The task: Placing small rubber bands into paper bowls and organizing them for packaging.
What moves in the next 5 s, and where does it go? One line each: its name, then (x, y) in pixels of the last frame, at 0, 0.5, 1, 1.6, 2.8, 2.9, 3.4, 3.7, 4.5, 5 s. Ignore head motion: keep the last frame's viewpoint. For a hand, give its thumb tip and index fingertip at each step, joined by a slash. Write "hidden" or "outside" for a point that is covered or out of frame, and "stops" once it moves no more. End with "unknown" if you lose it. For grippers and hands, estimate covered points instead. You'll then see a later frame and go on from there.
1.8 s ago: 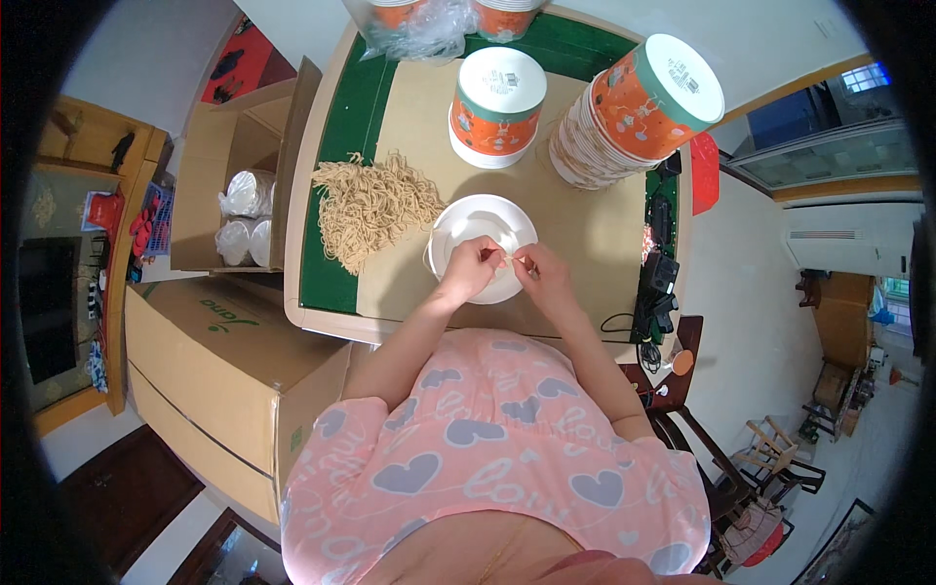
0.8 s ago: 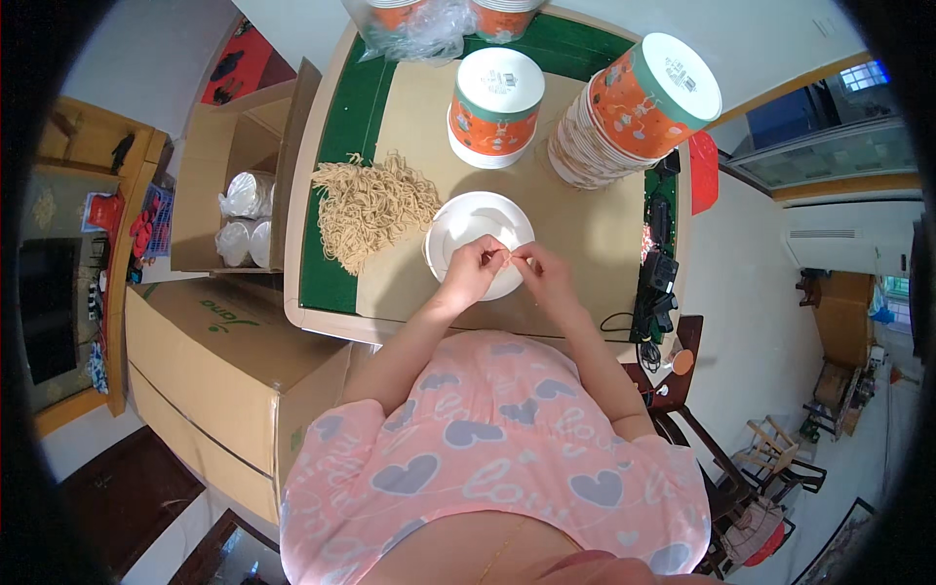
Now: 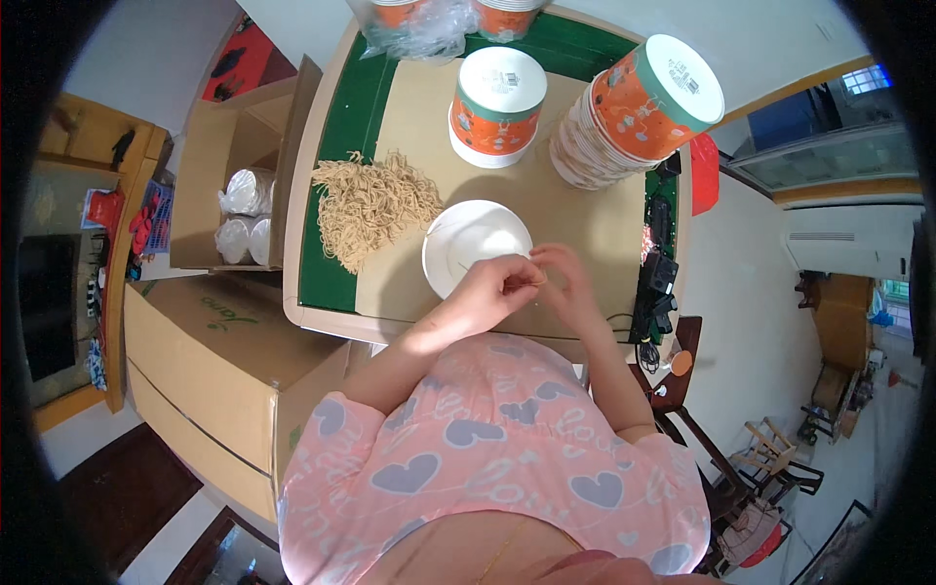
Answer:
orange and teal paper bowl: (477, 252) (490, 263) (658, 110) (670, 100) stops
orange and teal paper bowl: (497, 102) (497, 102) (497, 102) (497, 102) (508, 102) (507, 100) (512, 59) (526, 116) (517, 241) (517, 241)
thin tan string: hidden hidden hidden hidden hidden hidden hidden hidden (405, 222) (317, 193)
left hand: (529, 285)/(534, 279) (444, 247)/(447, 248) (564, 86)/(581, 42) (615, 91)/(622, 67) (493, 111)/(503, 111) (493, 111)/(497, 110) (492, 65)/(495, 63) (418, 127)/(411, 121) (402, 219)/(404, 220) (278, 197)/(249, 180)
right hand: (533, 270)/(535, 261) (531, 247)/(526, 246) (741, 130)/(739, 102) (696, 159)/(705, 136) (526, 191)/(510, 164) (523, 187)/(506, 162) (517, 179)/(503, 159) (556, 166)/(552, 147) (580, 242)/(584, 228) (567, 234)/(556, 219)

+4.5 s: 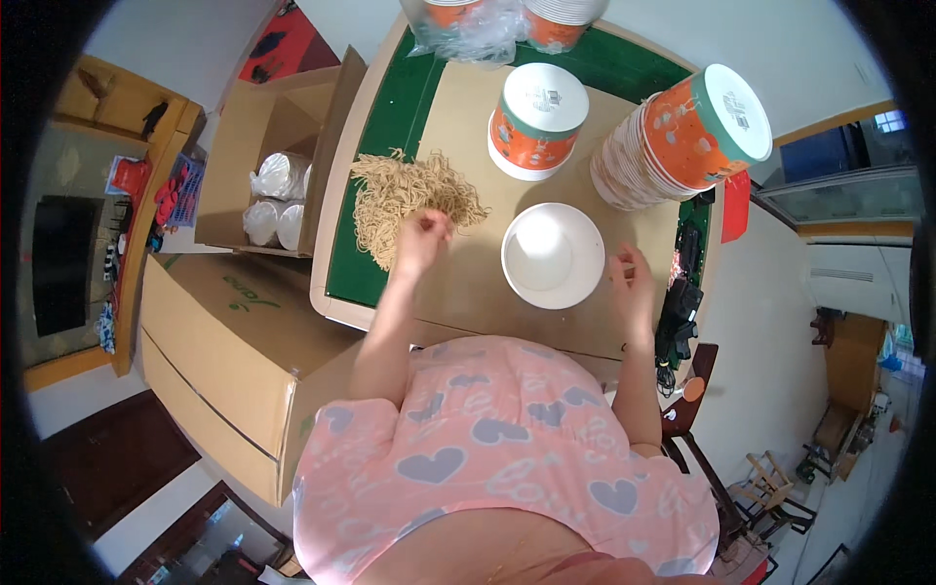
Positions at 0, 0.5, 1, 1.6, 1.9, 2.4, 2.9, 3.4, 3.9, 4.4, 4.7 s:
orange and teal paper bowl: (553, 256) (553, 256) (553, 256) (553, 256) (553, 256) (553, 256) (559, 255) (527, 240) (524, 236) (528, 239) (533, 240)
thin tan string: (443, 224) (382, 195) (498, 318) (539, 306) (541, 307) (539, 307) (551, 304) (552, 273) (554, 271) (569, 273) (573, 274)
left hand: (441, 220)/(443, 222) (340, 194)/(311, 173) (490, 323)/(491, 312) (525, 293)/(524, 307) (542, 304)/(536, 317) (536, 309)/(533, 311) (520, 287)/(532, 280) (535, 277)/(545, 265) (547, 283)/(561, 264) (560, 276)/(569, 267) (568, 275)/(566, 274)
right hand: (614, 261)/(618, 248) (609, 256)/(602, 241) (502, 330)/(503, 300) (552, 316)/(554, 312) (550, 316)/(553, 309) (543, 314)/(546, 308) (555, 311)/(558, 309) (553, 282)/(558, 278) (555, 277)/(561, 275) (568, 276)/(571, 275) (572, 278)/(575, 275)

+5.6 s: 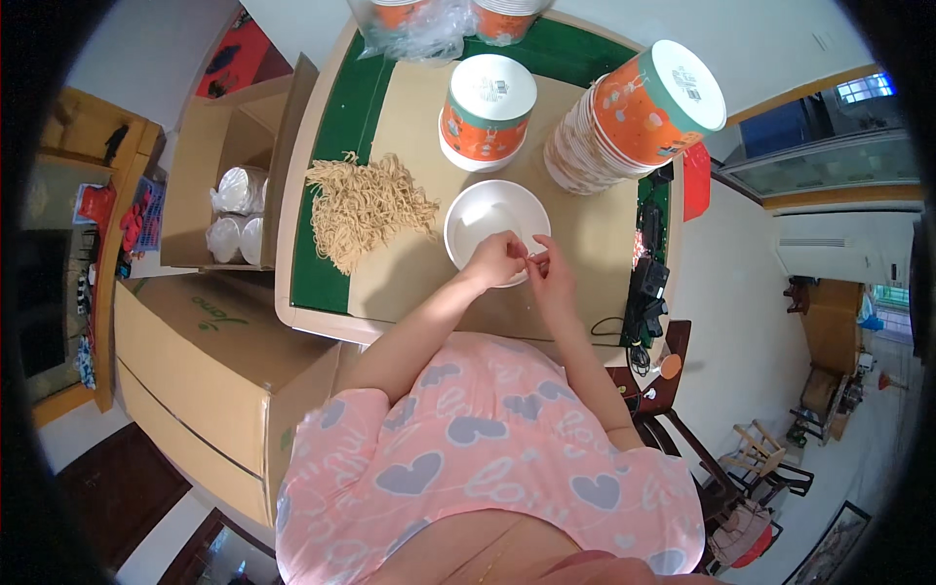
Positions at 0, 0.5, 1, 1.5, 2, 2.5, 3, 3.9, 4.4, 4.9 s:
orange and teal paper bowl: (497, 233) (491, 232) (491, 233) (497, 242) (495, 244) (492, 246) (488, 247) stops
thin tan string: (526, 259) (517, 262) (518, 265) (517, 269) (524, 276) (530, 280) (526, 281) (518, 281) (507, 290) (501, 293)
left hand: (523, 262)/(520, 254) (521, 245)/(522, 243) (528, 252)/(523, 269) (528, 264)/(518, 273) (528, 271)/(521, 274) (530, 287)/(528, 282) (522, 287)/(523, 282) (515, 275)/(513, 273) (514, 279)/(512, 287) (505, 287)/(500, 296)
right hand: (530, 264)/(536, 240) (530, 266)/(532, 253) (533, 272)/(534, 270) (523, 277)/(526, 274) (529, 283)/(531, 279) (538, 281)/(545, 276) (535, 283)/(550, 261) (532, 285)/(537, 277) (518, 295)/(527, 292) (515, 300)/(518, 293)

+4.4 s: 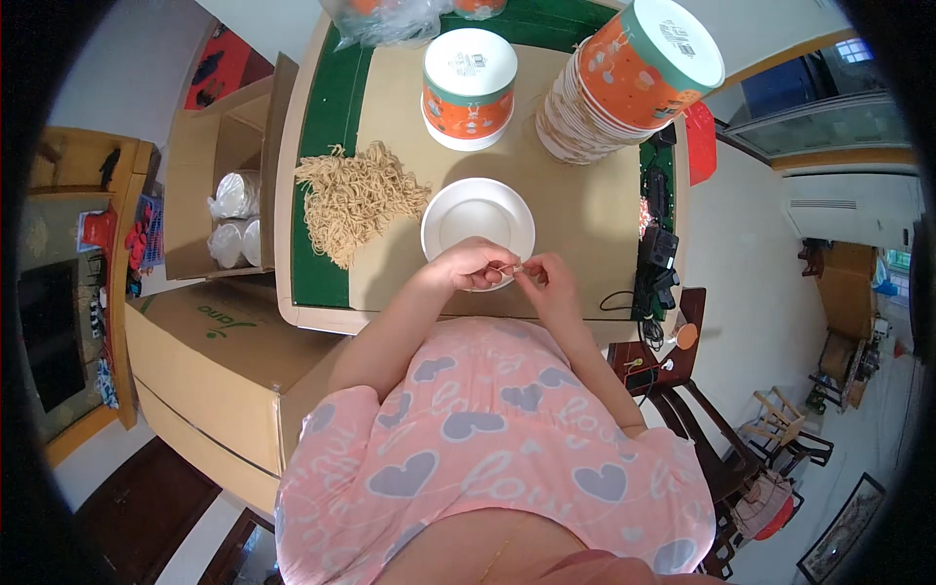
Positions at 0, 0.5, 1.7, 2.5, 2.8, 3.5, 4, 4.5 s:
right hand: (519, 275)/(529, 271) (516, 281)/(519, 274) (535, 265)/(533, 266) (531, 270)/(528, 267) (532, 269)/(529, 267) (529, 270)/(528, 265) (519, 272)/(524, 270) (517, 271)/(520, 265)

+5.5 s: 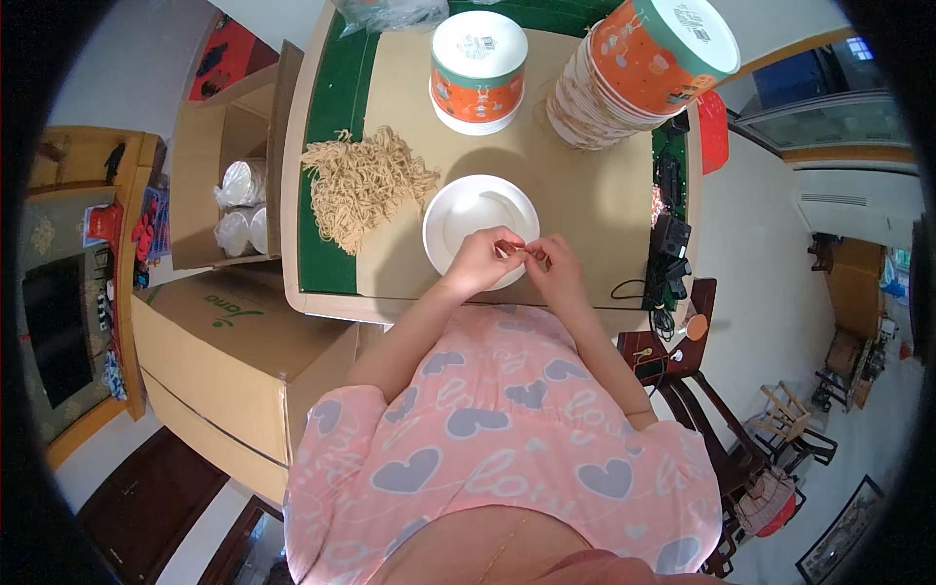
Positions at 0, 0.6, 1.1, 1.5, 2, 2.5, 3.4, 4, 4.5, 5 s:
orange and teal paper bowl: (481, 231) (481, 231) (481, 231) (488, 228) (483, 224) (476, 227) (536, 182) (528, 177) (505, 181) (488, 182)
thin tan string: (522, 250) (519, 251) (515, 248) (516, 245) (529, 245) (531, 252) (510, 196) (552, 209) (601, 225) (598, 221)
left hand: (521, 253)/(520, 250) (515, 253)/(515, 247) (510, 245)/(509, 243) (510, 240)/(507, 239) (524, 249)/(524, 247) (532, 256)/(530, 253) (430, 252)/(431, 250) (491, 276)/(496, 269) (513, 209)/(516, 203) (487, 223)/(484, 212)
right hand: (526, 257)/(531, 252) (524, 254)/(526, 244) (522, 253)/(526, 248) (524, 253)/(528, 247) (536, 250)/(539, 245) (537, 261)/(542, 255) (593, 156)/(592, 150) (519, 283)/(515, 273) (641, 286)/(638, 269) (665, 272)/(674, 259)

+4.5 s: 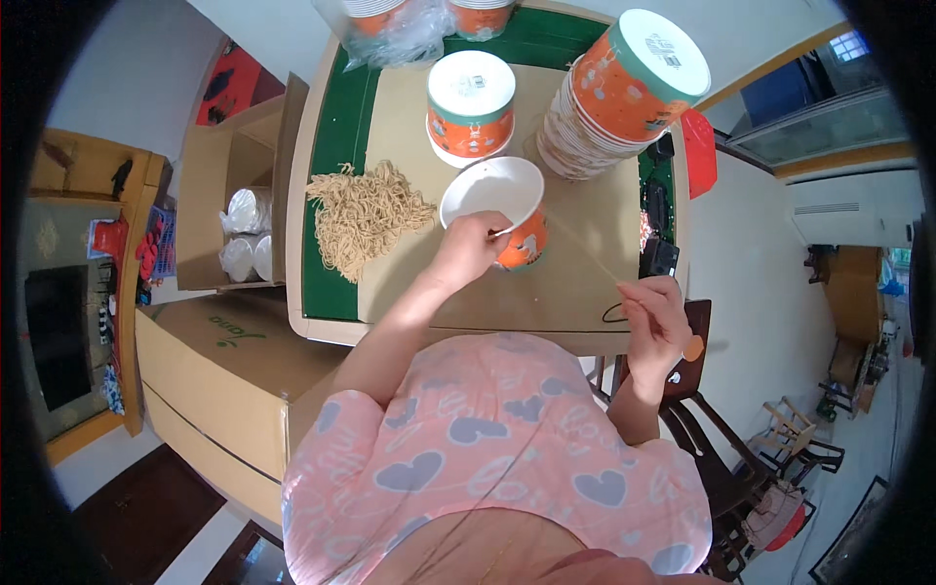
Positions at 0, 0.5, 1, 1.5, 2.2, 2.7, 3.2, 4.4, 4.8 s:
orange and teal paper bowl: (496, 212) (480, 213) (470, 222) (477, 220) (479, 222) (485, 230) (485, 242) stops
thin tan string: (582, 247) (579, 244) (501, 272) (516, 261) (518, 244) (486, 222) (485, 233) (473, 234) (519, 262)
left hand: (504, 238)/(506, 233) (480, 252)/(477, 241) (496, 252)/(500, 241) (506, 251)/(506, 223) (508, 255)/(515, 236) (522, 264)/(529, 250) (522, 269)/(524, 266) (500, 262)/(503, 251) (510, 266)/(515, 244)
right hand: (623, 302)/(618, 286) (645, 287)/(652, 275) (512, 311)/(511, 312) (534, 269)/(533, 269) (528, 250)/(532, 250) (532, 261)/(537, 261) (540, 276)/(541, 268) (521, 264)/(522, 259) (530, 259)/(529, 254)

